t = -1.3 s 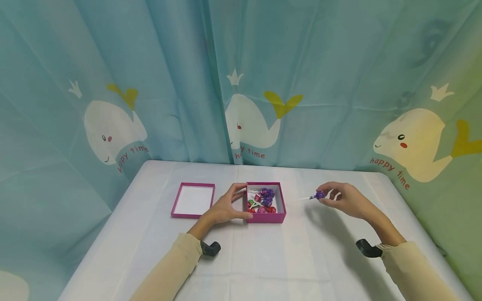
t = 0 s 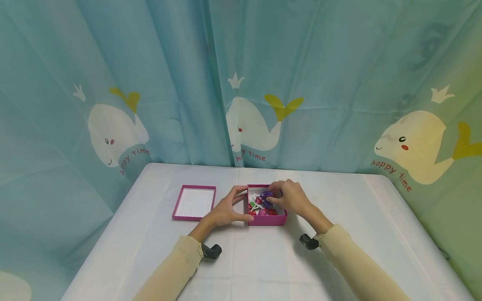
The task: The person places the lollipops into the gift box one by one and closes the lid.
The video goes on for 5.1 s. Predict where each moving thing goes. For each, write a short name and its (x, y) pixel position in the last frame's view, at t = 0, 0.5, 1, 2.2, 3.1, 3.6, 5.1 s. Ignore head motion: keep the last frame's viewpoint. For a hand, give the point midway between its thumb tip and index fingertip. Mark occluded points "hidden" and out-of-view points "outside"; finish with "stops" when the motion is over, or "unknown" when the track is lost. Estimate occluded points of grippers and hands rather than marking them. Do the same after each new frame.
pink square gift box lid: (195, 202) (195, 202) (195, 202) (195, 202) (194, 203) (195, 203) (204, 184)
right hand: (267, 197) (267, 199) (270, 196) (238, 190) (210, 205) (209, 205) (220, 182)

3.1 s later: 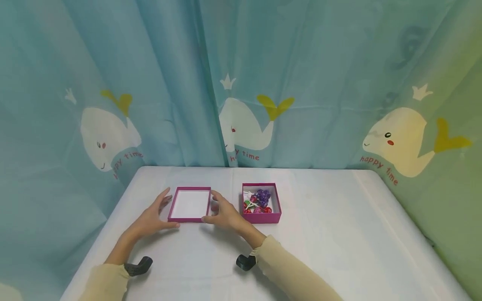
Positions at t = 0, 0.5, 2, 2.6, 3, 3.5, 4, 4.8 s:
pink square gift box lid: (190, 204) (190, 204) (199, 184) (205, 179) (206, 175) (210, 173) (211, 170) (243, 179)
left hand: (174, 208) (177, 210) (181, 186) (189, 181) (189, 180) (192, 183) (195, 184) (229, 189)
right hand: (206, 205) (204, 205) (215, 181) (220, 181) (220, 180) (223, 180) (227, 177) (257, 189)

